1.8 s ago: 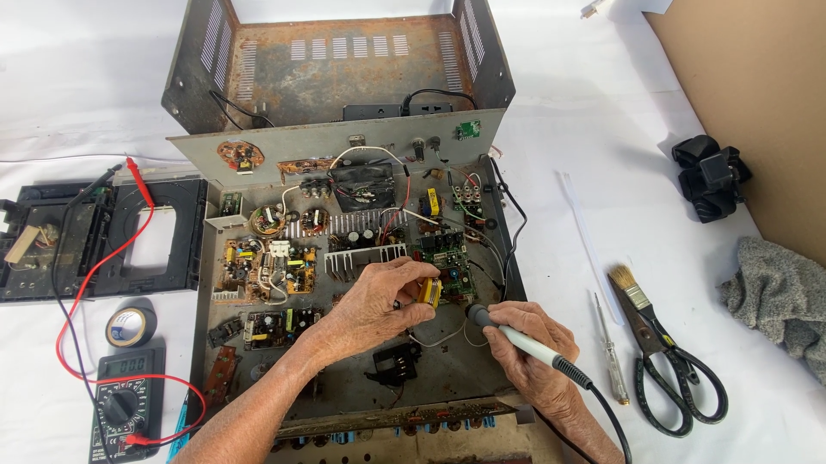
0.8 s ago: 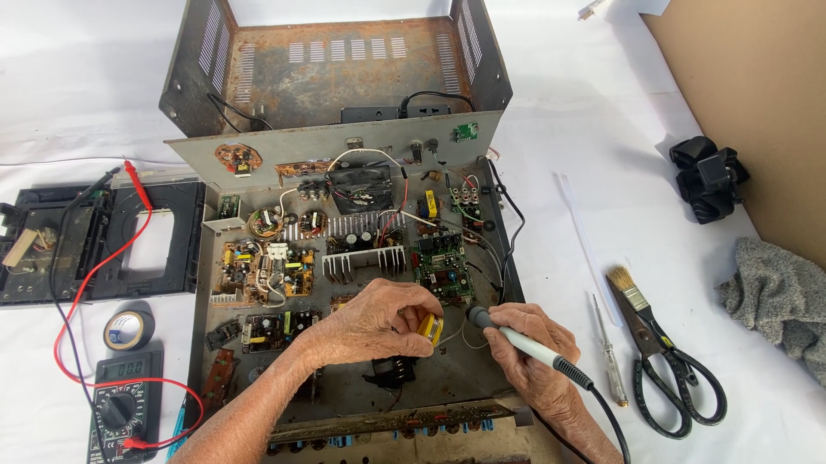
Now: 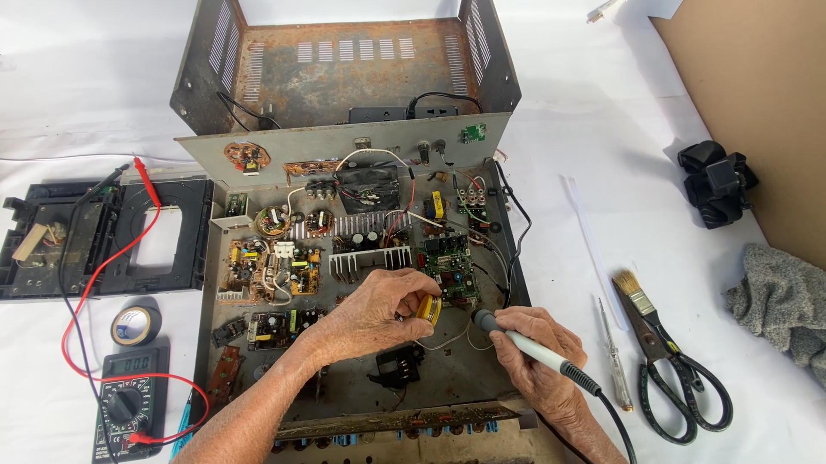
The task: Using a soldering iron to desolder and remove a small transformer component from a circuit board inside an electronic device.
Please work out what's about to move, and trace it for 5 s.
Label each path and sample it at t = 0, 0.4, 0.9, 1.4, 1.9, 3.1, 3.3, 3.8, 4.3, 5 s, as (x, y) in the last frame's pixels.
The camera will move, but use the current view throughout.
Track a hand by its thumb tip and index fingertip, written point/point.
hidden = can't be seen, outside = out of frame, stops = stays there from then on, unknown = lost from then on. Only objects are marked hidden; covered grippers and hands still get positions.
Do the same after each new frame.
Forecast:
left hand: (435, 323)/(443, 299) (421, 322)/(436, 299) (417, 315)/(430, 293) (423, 318)/(440, 288) (422, 315)/(437, 287) (427, 322)/(441, 295) stops

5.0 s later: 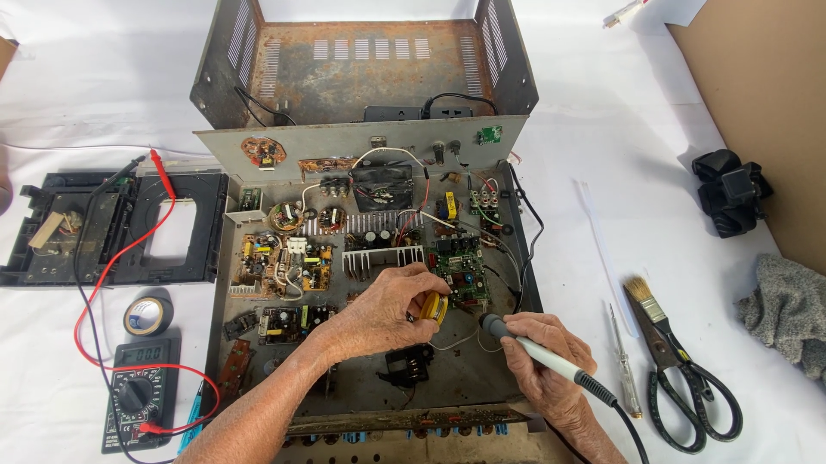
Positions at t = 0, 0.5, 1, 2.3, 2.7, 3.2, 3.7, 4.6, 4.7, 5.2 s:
white and grey soldering iron: (529, 348) (528, 347) (531, 348) (557, 344) (536, 348) (492, 358) (488, 349) stops
yellow solder wire spool: (435, 307) (434, 307) (437, 309) (432, 296) (383, 322) (367, 320) (376, 322) stops
left hand: (436, 322)/(452, 296) (437, 323)/(452, 298) (438, 324)/(453, 299) (438, 313)/(449, 287) (384, 338)/(397, 308) (365, 339)/(386, 310) (378, 336)/(389, 309) (381, 336)/(390, 308) stops
right hand: (505, 338)/(512, 324) (503, 336)/(511, 324) (506, 337)/(512, 325) (541, 335)/(539, 321) (517, 341)/(514, 329) (464, 355)/(467, 341) (461, 350)/(463, 332) stops

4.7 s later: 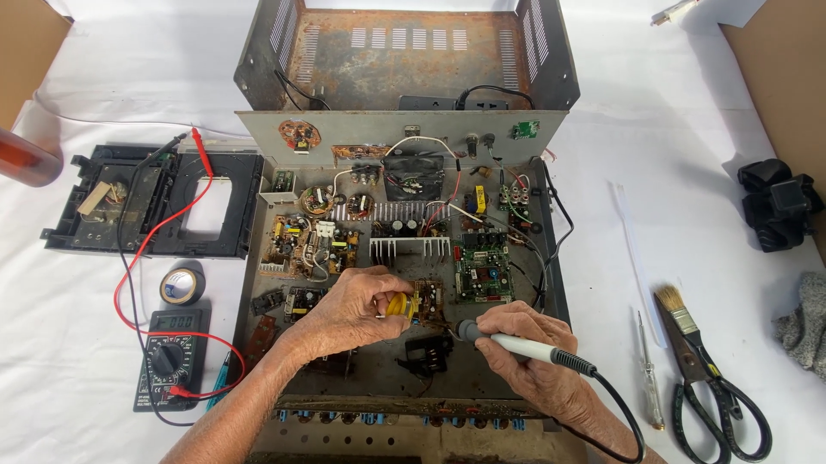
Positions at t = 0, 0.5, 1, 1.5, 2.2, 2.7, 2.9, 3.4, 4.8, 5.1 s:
white and grey soldering iron: (507, 343) (508, 340) (486, 330) (490, 325) (489, 321) (476, 331) (473, 332) (482, 330) stops
yellow solder wire spool: (401, 305) (400, 305) (398, 296) (392, 291) (383, 297) (383, 295) (382, 297) (383, 295) (386, 296) (391, 297)
left hand: (403, 321)/(415, 294) (406, 318)/(417, 290) (400, 307)/(413, 286) (395, 302)/(407, 281) (392, 307)/(400, 284) (394, 306)/(402, 282) (394, 307)/(401, 279) stops
right hand: (481, 342)/(482, 327) (480, 340)/(482, 326) (461, 333)/(459, 314) (463, 326)/(465, 313) (464, 325)/(462, 310) (451, 338)/(447, 315) (450, 338)/(445, 318) (456, 334)/(454, 315) stops

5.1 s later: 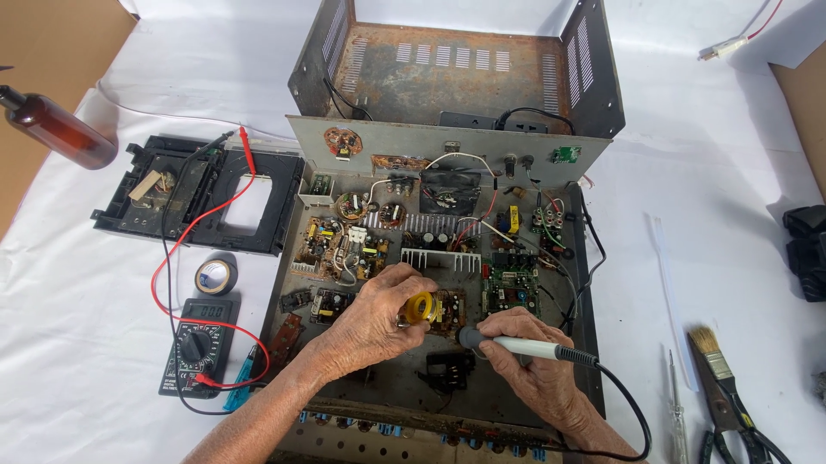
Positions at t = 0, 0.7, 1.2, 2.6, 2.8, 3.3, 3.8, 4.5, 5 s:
white and grey soldering iron: (511, 344) (520, 329) (520, 321) stops
right hand: (485, 346)/(483, 329) (497, 327)/(488, 317) (499, 320)/(491, 313) (506, 311)/(497, 312) stops

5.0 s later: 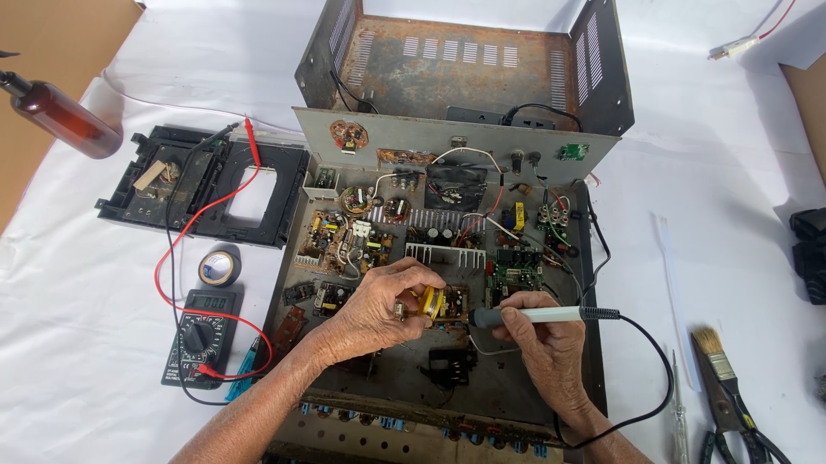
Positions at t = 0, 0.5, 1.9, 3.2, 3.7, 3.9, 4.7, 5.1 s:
white and grey soldering iron: (530, 314) (532, 317) (532, 316) (532, 326) (509, 352) (508, 351) (498, 359) (494, 363)
left hand: (425, 319)/(445, 291) (422, 315)/(443, 288) (423, 315)/(445, 287) (423, 310)/(440, 283) (417, 306)/(436, 274) (416, 309)/(436, 278) (411, 307)/(438, 279) (409, 306)/(438, 280)
right hand: (511, 312)/(503, 309) (511, 313)/(503, 311) (510, 312)/(503, 310) (509, 323)/(505, 309) (482, 349)/(485, 331) (480, 350)/(483, 330) (476, 362)/(475, 335) (472, 365)/(470, 338)

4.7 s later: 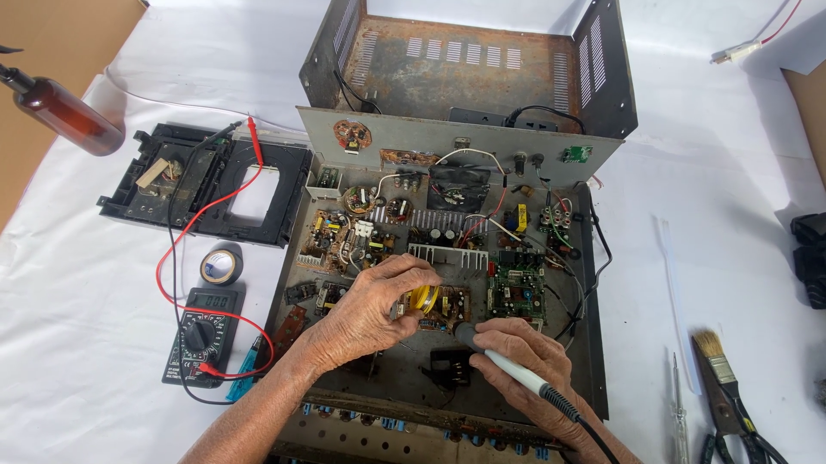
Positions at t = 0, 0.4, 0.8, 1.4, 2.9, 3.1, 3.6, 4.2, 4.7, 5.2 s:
white and grey soldering iron: (501, 361) (496, 365) (490, 375) (499, 383) (514, 366) (510, 359) (504, 361) (498, 364) stops
yellow solder wire spool: (423, 298) (423, 298) (422, 298) (425, 297) (399, 301) stops
left hand: (413, 308)/(441, 281) (412, 307)/(440, 281) (412, 305)/(441, 282) (418, 310)/(442, 280) (403, 321)/(409, 282) (393, 323)/(397, 285) (398, 317)/(396, 279) (404, 314)/(399, 278) (404, 314)/(396, 284) (403, 315)/(391, 287)
right hand: (479, 364)/(477, 337) (474, 367)/(473, 340) (466, 371)/(468, 355) (471, 375)/(474, 362) (489, 369)/(476, 346) (486, 365)/(474, 338) (481, 364)/(470, 336) (476, 369)/(471, 333) (474, 370)/(469, 337) (471, 371)/(466, 337)

